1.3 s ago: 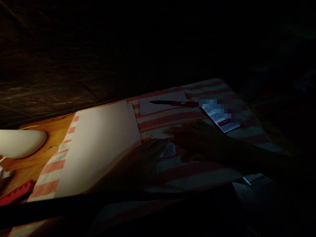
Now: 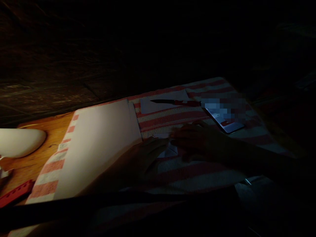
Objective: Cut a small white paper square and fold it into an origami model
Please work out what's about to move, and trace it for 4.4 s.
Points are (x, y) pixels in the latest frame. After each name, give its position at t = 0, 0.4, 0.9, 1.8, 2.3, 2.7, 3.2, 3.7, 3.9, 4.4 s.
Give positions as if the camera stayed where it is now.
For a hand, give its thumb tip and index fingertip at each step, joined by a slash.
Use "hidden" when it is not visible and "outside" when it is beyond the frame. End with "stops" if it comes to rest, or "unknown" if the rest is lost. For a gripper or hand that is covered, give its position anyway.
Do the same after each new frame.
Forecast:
left hand: (156, 159)/(170, 145) (157, 159)/(171, 144) (156, 160)/(171, 146) (150, 149)/(160, 141) (155, 155)/(157, 152) (161, 152)/(169, 148) (161, 154)/(167, 150) (159, 154)/(168, 151) (160, 155)/(168, 151) (163, 155)/(169, 150)
right hand: (185, 158)/(172, 144) (184, 165)/(169, 145) (185, 157)/(172, 142) (186, 142)/(174, 137) (170, 147)/(167, 143) (170, 138)/(157, 128) (167, 136)/(157, 131) (166, 136)/(167, 141) (166, 138)/(153, 127) (169, 136)/(166, 141)

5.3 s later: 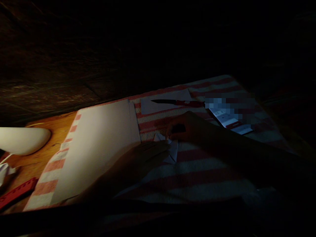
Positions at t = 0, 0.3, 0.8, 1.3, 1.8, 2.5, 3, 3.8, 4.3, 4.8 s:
right hand: (169, 138)/(168, 139) (174, 136)/(171, 136) (178, 140)/(178, 140) (177, 138)/(173, 136) (177, 141)/(170, 145) (169, 136)/(171, 138) (169, 137)/(173, 139) (168, 134)/(170, 135) (173, 138)/(171, 139) (175, 155)/(165, 140)

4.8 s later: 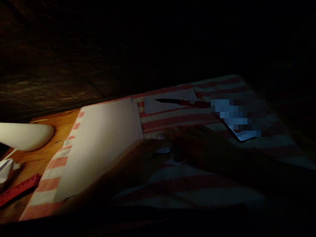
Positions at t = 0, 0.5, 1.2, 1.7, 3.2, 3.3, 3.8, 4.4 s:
small folded white origami paper: (168, 150) (171, 150) (171, 151) (170, 152) (165, 137) (165, 138) (167, 143) (163, 140)
left hand: (166, 157)/(174, 146) (159, 171)/(171, 152) (162, 162)/(176, 150) (167, 148)/(176, 143) (171, 140)/(170, 135) (171, 141)/(170, 134) (175, 147)/(167, 144) (169, 144)/(167, 138)
right hand: (179, 156)/(169, 140) (182, 171)/(171, 141) (180, 146)/(171, 138) (177, 141)/(171, 133) (173, 129)/(182, 131) (172, 130)/(182, 130) (168, 131)/(177, 134) (166, 125)/(177, 135)

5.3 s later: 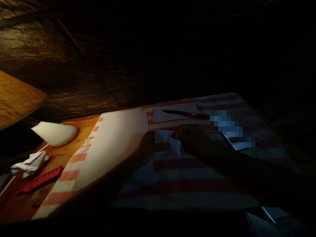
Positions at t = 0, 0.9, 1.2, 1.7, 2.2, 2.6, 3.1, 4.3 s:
small folded white origami paper: (168, 143) (168, 143) (170, 146) (173, 151) (173, 153) (173, 154) (175, 147) (169, 145)
left hand: (172, 146)/(172, 138) (171, 139)/(167, 140) (173, 143)/(170, 144) (174, 145)/(168, 148) (171, 138)/(163, 148) (173, 138)/(164, 148) (170, 142)/(163, 147) (172, 143)/(162, 132)
right hand: (173, 134)/(180, 142) (168, 143)/(170, 144) (169, 141)/(173, 143) (170, 144)/(182, 144) (166, 153)/(170, 150) (167, 153)/(165, 150) (169, 146)/(171, 144) (172, 140)/(172, 129)

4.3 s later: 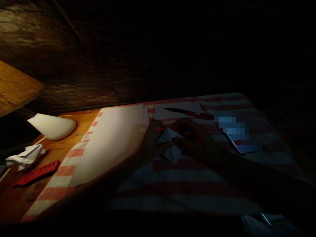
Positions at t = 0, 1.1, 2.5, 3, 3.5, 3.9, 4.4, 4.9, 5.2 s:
small folded white origami paper: (171, 144) (176, 149) stops
left hand: (174, 143)/(164, 131) (170, 158)/(174, 152) (169, 159)/(174, 154) (170, 159)/(174, 154) (169, 157)/(171, 154) (168, 157)/(172, 153) (168, 158)/(173, 152) stops
right hand: (174, 140)/(174, 128) (174, 137)/(168, 134) (175, 138)/(175, 137) (175, 136)/(174, 136) (174, 135)/(175, 137) (174, 136)/(176, 137) (175, 136)/(177, 136) (175, 137)/(177, 137) (173, 137)/(175, 135)

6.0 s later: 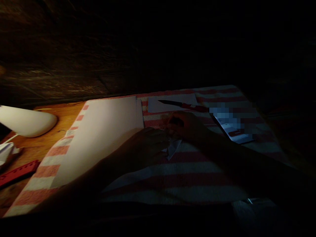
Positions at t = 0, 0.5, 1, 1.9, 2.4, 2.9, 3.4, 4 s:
small folded white origami paper: (172, 145) (171, 145) (171, 144) (162, 148) stops
left hand: (167, 151)/(170, 146) (167, 151)/(169, 147) (167, 149)/(169, 147) (159, 136)/(163, 137) (162, 133)/(165, 133) (163, 134)/(164, 132) (164, 132)/(164, 133) (162, 132)/(162, 136)
right hand: (169, 127)/(169, 126) (168, 133)/(168, 128) (170, 127)/(168, 126) (167, 152)/(162, 148) (168, 154)/(168, 154) (168, 154)/(170, 154) (168, 153)/(167, 154) (168, 154)/(165, 153)

